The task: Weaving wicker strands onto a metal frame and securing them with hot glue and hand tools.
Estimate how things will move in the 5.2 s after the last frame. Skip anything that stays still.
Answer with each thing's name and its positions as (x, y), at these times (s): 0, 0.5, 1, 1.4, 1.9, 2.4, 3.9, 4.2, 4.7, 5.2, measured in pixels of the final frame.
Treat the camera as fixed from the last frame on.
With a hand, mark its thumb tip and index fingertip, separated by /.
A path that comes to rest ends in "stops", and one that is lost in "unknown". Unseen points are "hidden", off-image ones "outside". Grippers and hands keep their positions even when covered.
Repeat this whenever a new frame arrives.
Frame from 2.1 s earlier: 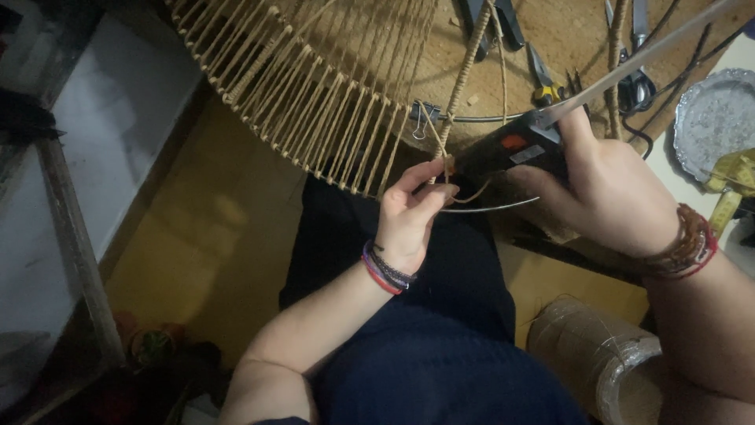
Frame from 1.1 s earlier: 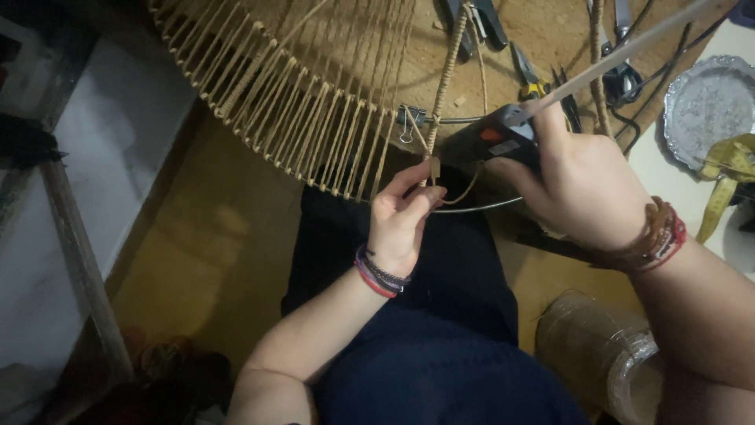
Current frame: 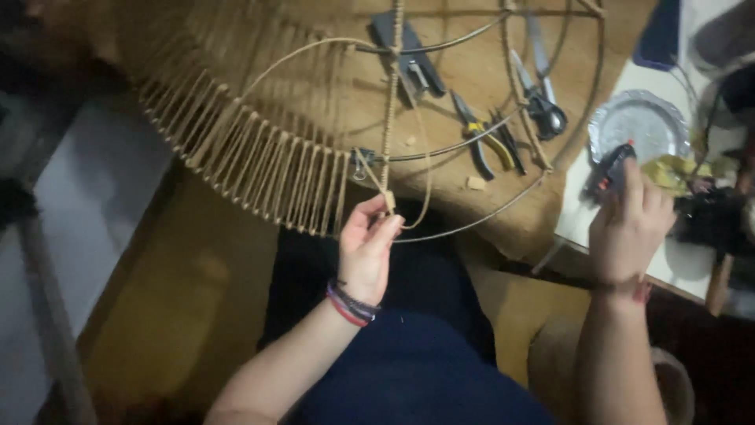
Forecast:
left hand: (398, 221)/(384, 200) (399, 211)/(392, 196) (398, 199)/(402, 192) (396, 199)/(407, 195) (398, 189)/(408, 189) (392, 189)/(391, 171) (382, 193)/(398, 221) (384, 198)/(389, 219) (386, 217)/(394, 233) (358, 216)/(356, 215)
right hand: (614, 198)/(627, 162) (409, 227)/(412, 222) (407, 225)/(410, 222) (405, 221)/(410, 219) (410, 217)/(413, 216) (409, 218)/(411, 217) (409, 232)/(414, 229) (411, 233)/(415, 230) (410, 232)/(411, 227) (387, 215)/(379, 193)

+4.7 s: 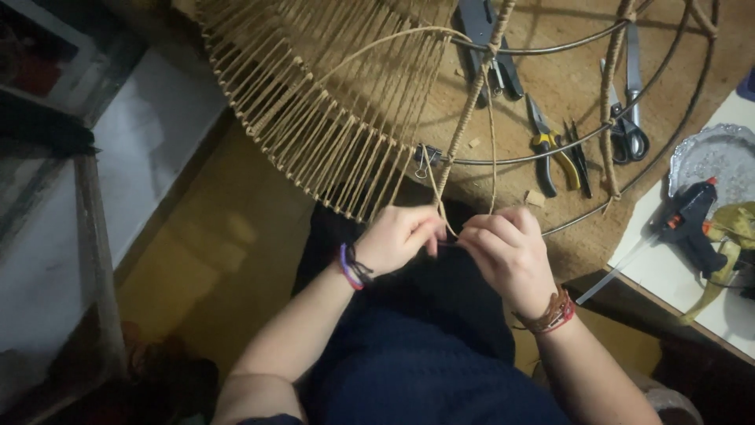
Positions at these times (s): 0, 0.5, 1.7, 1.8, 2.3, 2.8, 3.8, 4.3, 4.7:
black binder clip: (426, 157) (426, 157) (505, 204) (582, 192) (656, 151) stops
long wicker strand: (492, 130) (502, 133) (487, 100) (495, 106) (487, 102) (425, 28) (261, 191) (17, 186) (65, 213)
left hand: (438, 220)/(443, 237) (409, 213)/(409, 214) (411, 161)/(414, 172) (409, 158)/(413, 171) (398, 165)/(406, 172) (385, 166)/(385, 182) outside outside outside/(479, 5)
right hand: (461, 239)/(462, 235) (438, 217)/(432, 193) (497, 216)/(495, 218) (577, 203)/(586, 202) (574, 138)/(573, 128) (453, 36)/(455, 29) outside (440, 182)/(417, 119) (430, 130)/(440, 110)

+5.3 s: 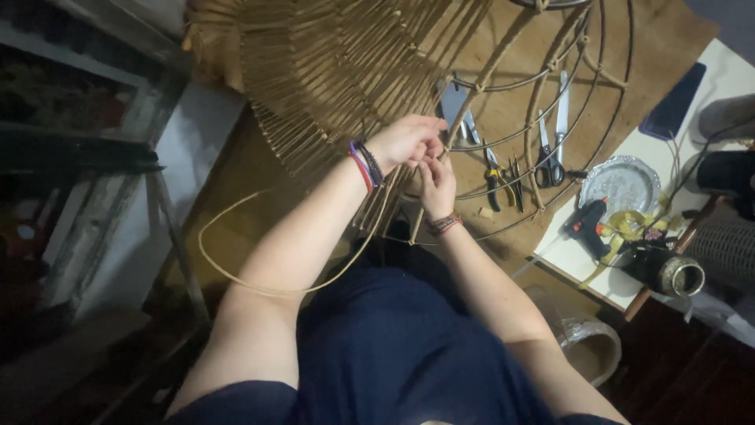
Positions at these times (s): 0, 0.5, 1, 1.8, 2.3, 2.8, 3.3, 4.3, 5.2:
long wicker strand: (271, 292) (256, 326) (256, 345) (255, 360) (230, 289) (220, 295) (233, 287) (261, 315) (227, 292)
left hand: (438, 131)/(448, 130) (411, 165)/(432, 143) (392, 191)/(406, 192) (400, 176)/(403, 170) (443, 128)/(446, 124) (413, 131)/(416, 127) (430, 126)/(428, 122) (415, 195)/(418, 171) (413, 206)/(422, 174)
right hand: (422, 159)/(420, 157) (419, 163)/(412, 159) (426, 180)/(417, 162) (410, 160)/(416, 153) (416, 164)/(418, 166) (414, 154)/(423, 165) (425, 147)/(427, 149) (417, 153)/(440, 145) (497, 196)/(523, 180)

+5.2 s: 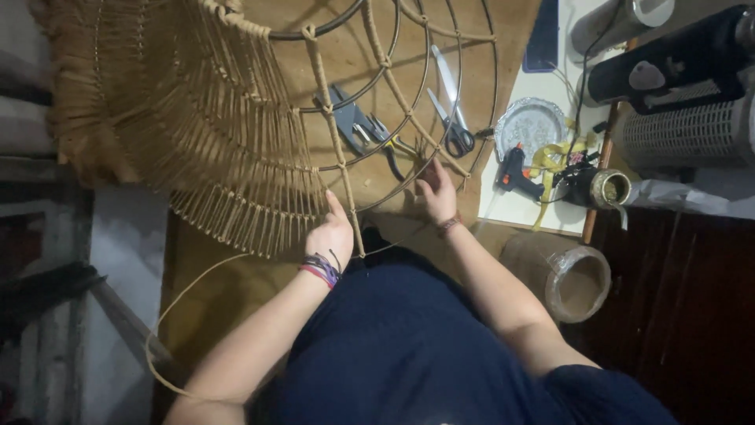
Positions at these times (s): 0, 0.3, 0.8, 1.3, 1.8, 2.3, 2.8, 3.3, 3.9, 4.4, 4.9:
long wicker strand: (171, 386) (174, 392) (192, 400) (278, 358) (328, 182) (297, 112) (317, 89) (332, 109) (335, 116) (326, 197) (328, 257)
left hand: (335, 224)/(329, 192) (334, 225)/(328, 192) (334, 229)/(326, 201) (348, 192)/(338, 177) (325, 211)/(322, 186) (316, 132)/(299, 107) (290, 98)/(300, 102) (293, 101)/(307, 94) (323, 183)/(324, 186) (321, 227)/(325, 247) (297, 199)/(324, 225)
right hand: (416, 179)/(433, 156) (426, 209)/(426, 204) (431, 185)/(446, 165) (318, 154)/(327, 163) (332, 151)/(338, 151) (315, 58)/(323, 67) (343, 39)/(328, 21) (367, 84)/(352, 99) (373, 81)/(359, 96) (335, 134)/(315, 152) (356, 275)/(359, 283)

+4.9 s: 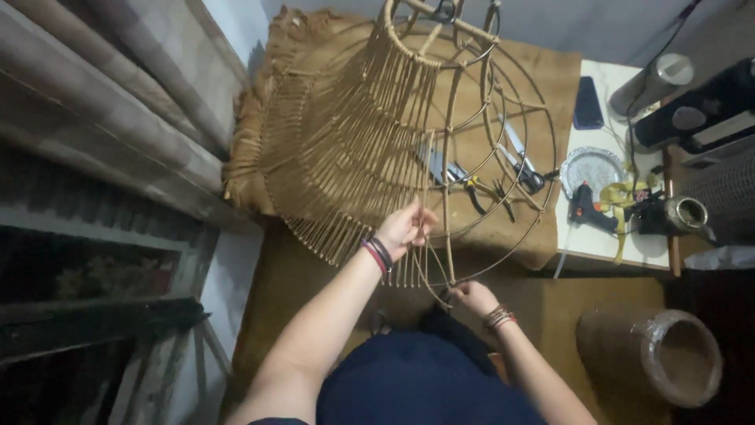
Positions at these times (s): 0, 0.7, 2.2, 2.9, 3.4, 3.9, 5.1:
long wicker strand: (431, 260) (430, 233) (432, 237) (438, 296) (450, 288) (445, 279) (437, 253)
left hand: (416, 197)/(437, 216) (442, 230)/(425, 227) (436, 216)/(434, 221) (420, 206)/(436, 220) (412, 212)/(422, 224) (421, 217)/(420, 211) (432, 224)/(420, 230)
right hand: (449, 289)/(452, 299) (450, 208)/(438, 201) (453, 198)/(447, 204) (448, 324)/(460, 317) (510, 336)/(519, 343) (450, 171)/(436, 164) (475, 210)/(463, 215)

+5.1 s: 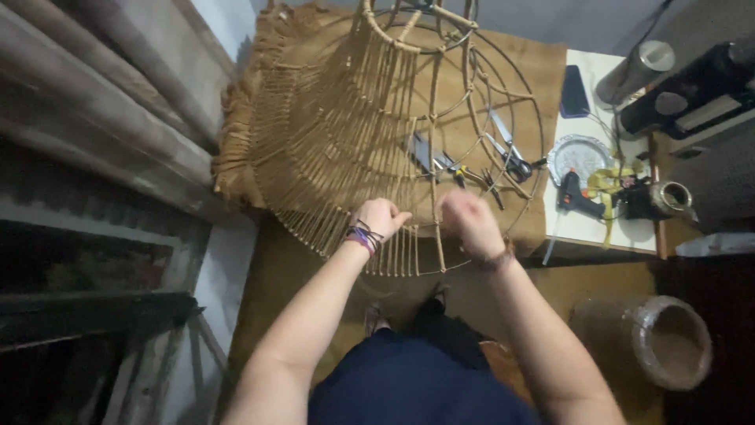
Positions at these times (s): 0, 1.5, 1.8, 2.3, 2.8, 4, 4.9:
long wicker strand: (413, 242) (412, 257) (402, 260) (418, 227) (414, 255) (441, 323) hidden
left hand: (409, 215)/(398, 221) (404, 199)/(408, 222) (414, 212)/(409, 218) (419, 216)/(401, 225) (412, 222)/(397, 225) (371, 191)/(378, 199) (420, 193)/(421, 158)
right hand: (446, 199)/(436, 204) (427, 292)/(437, 289) (452, 205)/(432, 205) (454, 163)/(433, 176) (460, 166)/(439, 166) (418, 267)/(418, 254) (414, 127)/(409, 123)

